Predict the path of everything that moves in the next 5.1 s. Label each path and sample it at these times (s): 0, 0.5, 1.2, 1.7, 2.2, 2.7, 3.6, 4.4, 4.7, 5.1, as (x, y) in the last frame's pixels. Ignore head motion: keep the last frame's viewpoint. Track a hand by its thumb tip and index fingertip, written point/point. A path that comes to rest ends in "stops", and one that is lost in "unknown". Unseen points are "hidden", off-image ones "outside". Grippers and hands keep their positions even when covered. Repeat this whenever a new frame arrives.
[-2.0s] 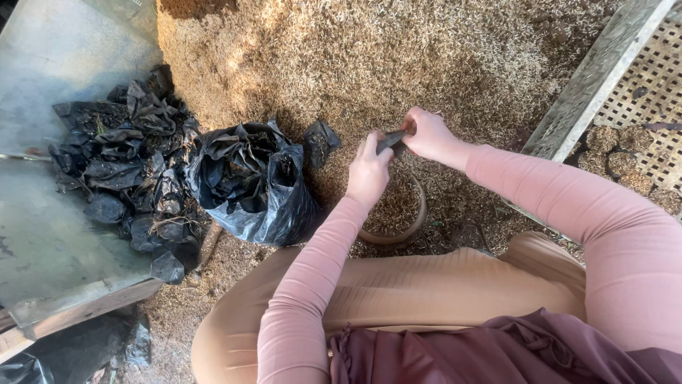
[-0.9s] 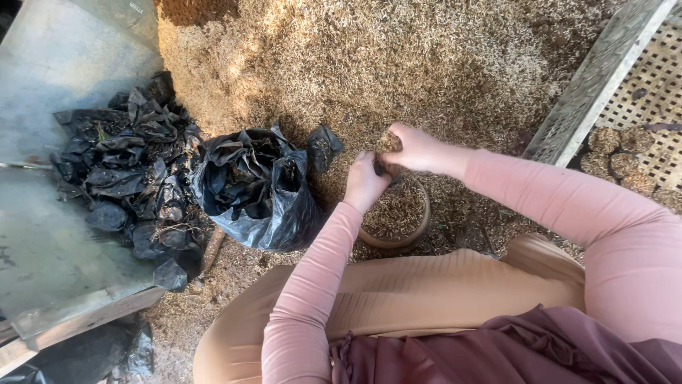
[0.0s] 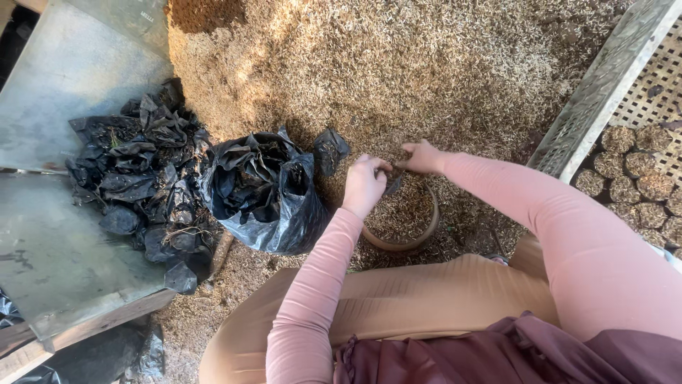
small black plastic seedling bag: (390, 179) (386, 174) (382, 172) (381, 169) (387, 175) (387, 180) (391, 180) (379, 184) (383, 180) (386, 177)
left hand: (381, 172)/(388, 167) (379, 173)/(381, 163) (376, 177)/(366, 154) (375, 178)/(368, 160) (377, 177)/(373, 159) (375, 174)/(366, 171) (383, 177)/(378, 174) (369, 179)/(362, 176) (372, 177)/(377, 161) (373, 169)/(371, 166)
right hand: (400, 163)/(403, 147) (388, 147)/(386, 140) (401, 176)/(393, 180) (390, 180)/(384, 164) (390, 170)/(391, 165) (410, 199)/(410, 187) (417, 185)/(408, 179) (395, 181)/(384, 187) (410, 208)/(402, 184) (417, 212)/(398, 206)

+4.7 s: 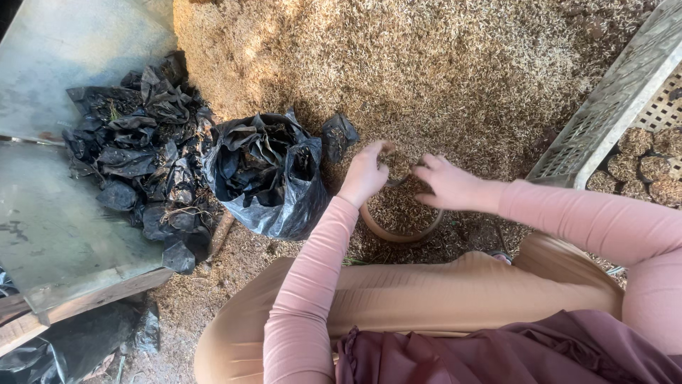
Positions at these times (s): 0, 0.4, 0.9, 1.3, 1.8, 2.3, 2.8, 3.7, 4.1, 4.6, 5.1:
left hand: (384, 164)/(390, 148) (385, 156)/(383, 153) (385, 163)/(380, 161) (383, 164)/(378, 157) (389, 161)/(389, 154) (384, 157)/(382, 153) (391, 170)/(384, 163) (387, 163)/(385, 160) (390, 162)/(388, 159) (401, 165)/(390, 163) (396, 163)/(394, 160)
right hand: (420, 198)/(414, 173) (427, 202)/(408, 195) (407, 166)/(401, 162) (402, 196)/(399, 194) (422, 200)/(403, 197) (400, 170)/(395, 175) (425, 164)/(422, 154) (403, 179)/(397, 178) (402, 169)/(397, 156) (407, 168)/(402, 156) (411, 165)/(409, 162)

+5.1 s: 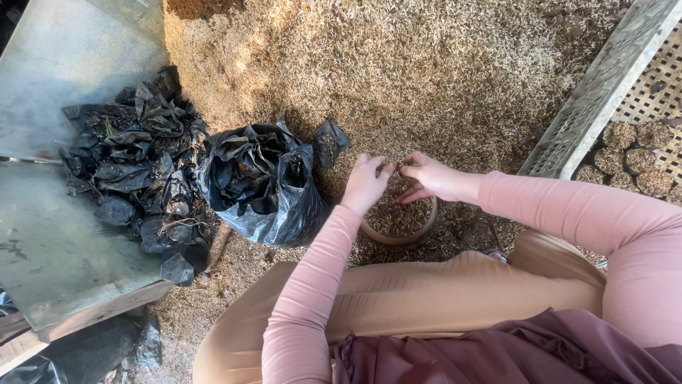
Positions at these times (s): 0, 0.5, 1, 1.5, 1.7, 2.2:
right hand: (402, 170)/(400, 167) (402, 169)/(405, 169) (403, 170)/(400, 170) (403, 160)/(399, 152) (412, 165)/(407, 157) (396, 171)/(384, 161)

